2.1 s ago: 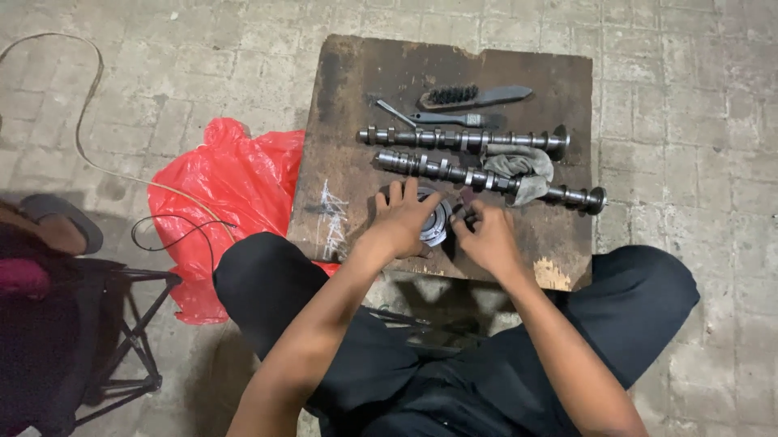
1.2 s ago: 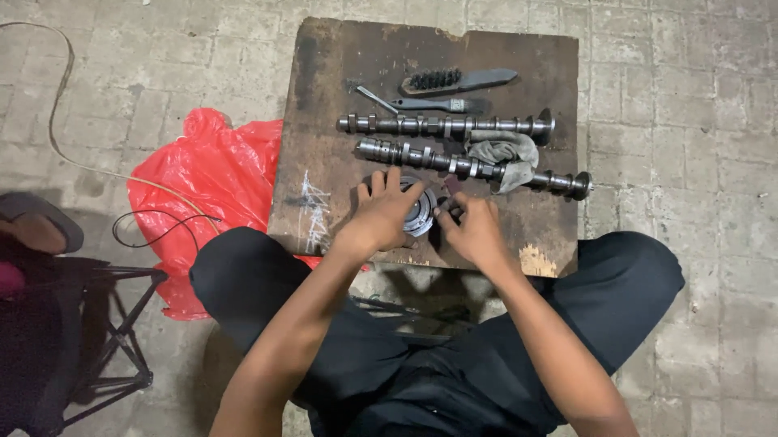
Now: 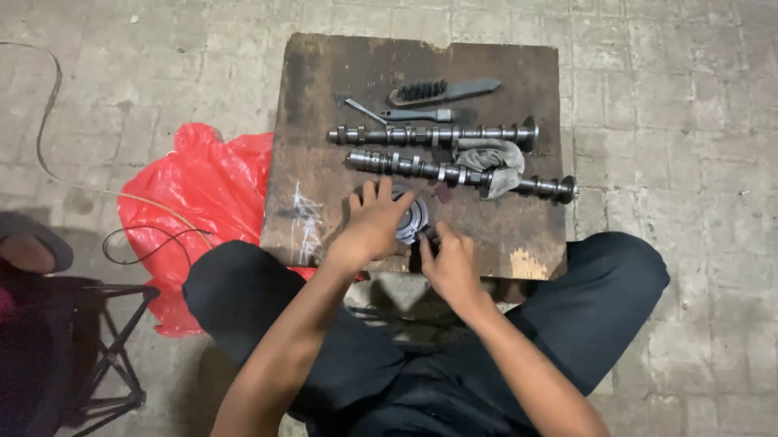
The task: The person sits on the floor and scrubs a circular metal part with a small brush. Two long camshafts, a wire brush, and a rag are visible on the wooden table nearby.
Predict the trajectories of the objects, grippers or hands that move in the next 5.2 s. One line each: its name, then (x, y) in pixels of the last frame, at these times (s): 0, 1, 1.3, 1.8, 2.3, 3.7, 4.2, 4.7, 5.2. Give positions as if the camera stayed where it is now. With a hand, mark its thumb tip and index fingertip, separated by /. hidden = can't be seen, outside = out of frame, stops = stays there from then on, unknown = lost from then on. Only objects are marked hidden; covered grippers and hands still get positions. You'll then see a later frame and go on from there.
small dark scrubbing piece: (428, 233) (436, 214) (429, 230) (424, 235) (422, 237) (428, 228) (427, 229) (423, 239) (420, 242)
right hand: (426, 238)/(432, 243) (432, 223)/(438, 224) (432, 235)/(433, 226) (430, 240)/(427, 233) (429, 243)/(425, 237) (432, 228)/(443, 215) (431, 226)/(446, 218) (423, 238)/(437, 230) (421, 242)/(437, 237)

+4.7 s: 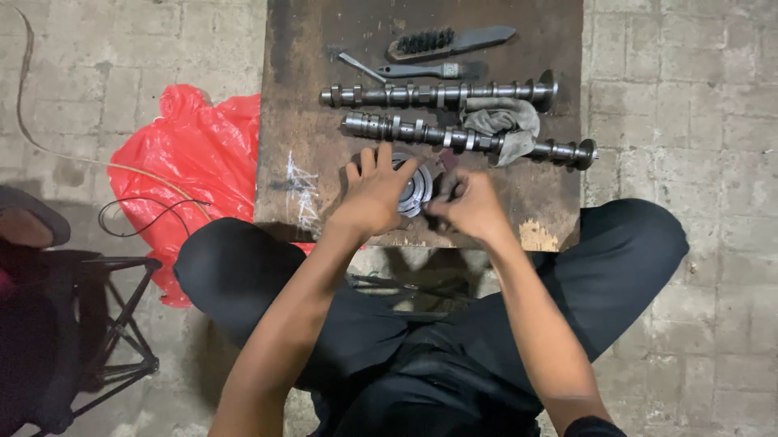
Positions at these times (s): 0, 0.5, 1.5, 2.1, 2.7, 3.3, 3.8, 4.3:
small dark scrubbing piece: (428, 206) (424, 209) (431, 207) (429, 209) (448, 188) (459, 182) (434, 194) (437, 190)
left hand: (398, 218)/(412, 168) (402, 222)/(414, 168) (398, 218)/(415, 166) (397, 216)/(415, 167) (402, 215)/(417, 164) (421, 217)/(420, 146) (420, 217)/(417, 152) (414, 215)/(418, 152)
right hand: (428, 206)/(443, 196) (425, 210)/(443, 204) (437, 207)/(450, 203) (436, 206)/(450, 204) (453, 191)/(459, 181) (461, 186)/(467, 175) (438, 196)/(434, 198) (445, 188)/(444, 192)

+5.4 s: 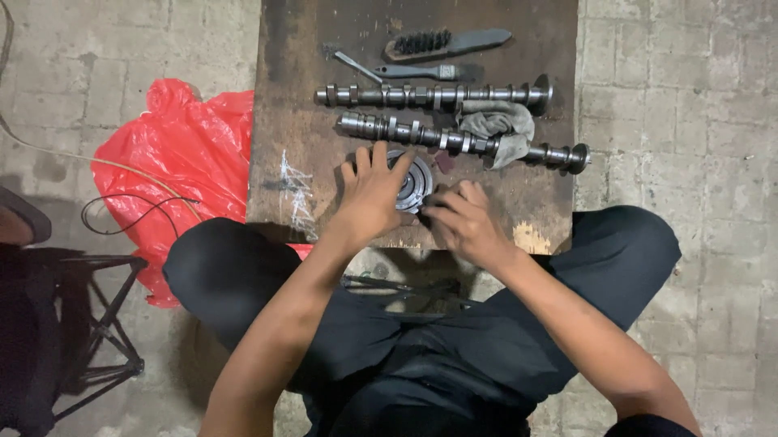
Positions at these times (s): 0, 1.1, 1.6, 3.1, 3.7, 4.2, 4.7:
small dark scrubbing piece: (422, 210) (437, 181) (443, 201) (437, 203) (425, 204) (428, 197) (429, 189)
left hand: (404, 219)/(408, 155) (414, 221)/(408, 155) (419, 208)/(416, 152) (427, 204)/(433, 199) (409, 197)/(404, 172) (398, 193)/(406, 178) (399, 191)/(406, 176)
right hand: (429, 210)/(428, 214) (447, 192)/(444, 180) (443, 206)/(448, 193) (443, 205)/(442, 195) (432, 206)/(425, 210) (445, 218)/(432, 197) (446, 224)/(433, 188)

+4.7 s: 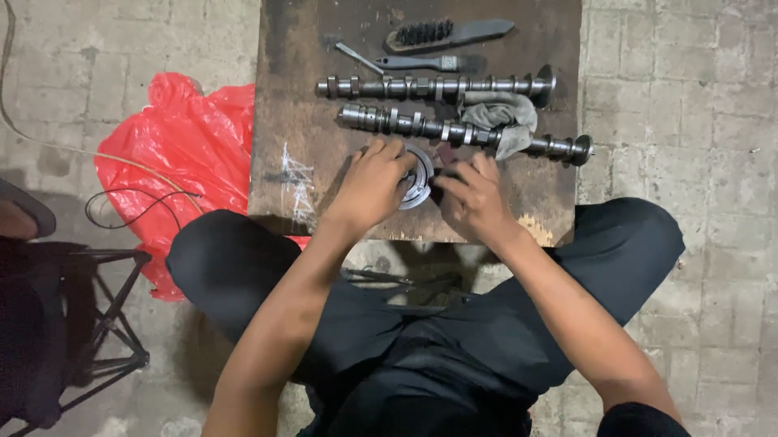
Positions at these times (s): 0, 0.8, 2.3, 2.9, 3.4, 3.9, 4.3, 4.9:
right hand: (449, 216)/(437, 180) (444, 179)/(437, 179) (440, 182)/(439, 179) (432, 188)/(435, 186) (430, 195)/(438, 189) (432, 187)/(441, 185) (430, 193)/(438, 190) (428, 192)/(437, 186)

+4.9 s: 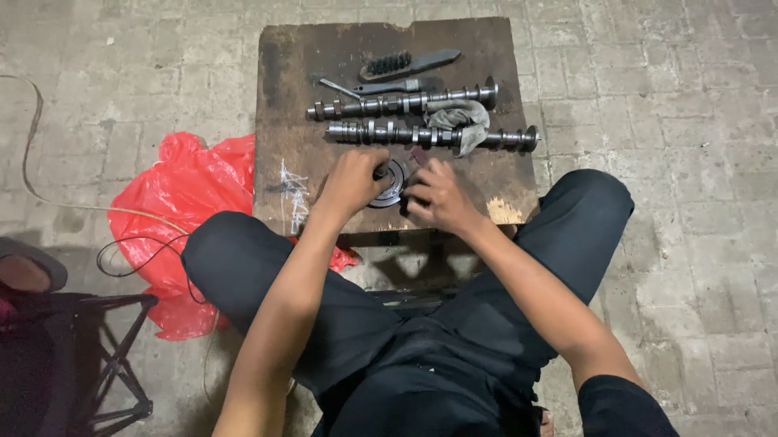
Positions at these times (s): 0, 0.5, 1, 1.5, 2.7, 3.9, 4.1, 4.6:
small dark scrubbing piece: (405, 192) (410, 181) (403, 190) (407, 181) (408, 177) (405, 188) (405, 188) (424, 167)
right hand: (402, 199)/(410, 196) (406, 190)/(415, 185) (401, 200)/(408, 196) (406, 190)/(413, 184) (405, 185)/(413, 181) (407, 193)/(411, 191) (409, 193)/(412, 193) (426, 177)/(427, 170)

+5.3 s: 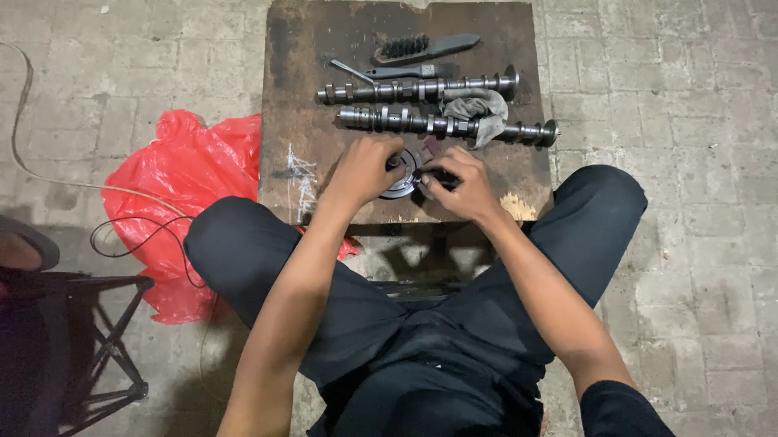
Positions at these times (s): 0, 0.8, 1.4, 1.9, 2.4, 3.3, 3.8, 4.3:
small dark scrubbing piece: (418, 176) (446, 197) (417, 179) (410, 190) (406, 188) (415, 193) (412, 193) (422, 183)
left hand: (397, 167)/(398, 158) (398, 174)/(395, 145) (395, 197)/(397, 159) (398, 200)/(399, 158) (398, 208)/(399, 161) (402, 207)/(401, 160) (396, 206)/(404, 159) (389, 201)/(400, 162)
right hand: (426, 176)/(427, 172) (446, 201)/(444, 196) (419, 185)/(421, 180) (413, 199)/(410, 194) (419, 194)/(411, 194) (415, 198)/(418, 196) (415, 199)/(416, 195) (420, 187)/(426, 187)

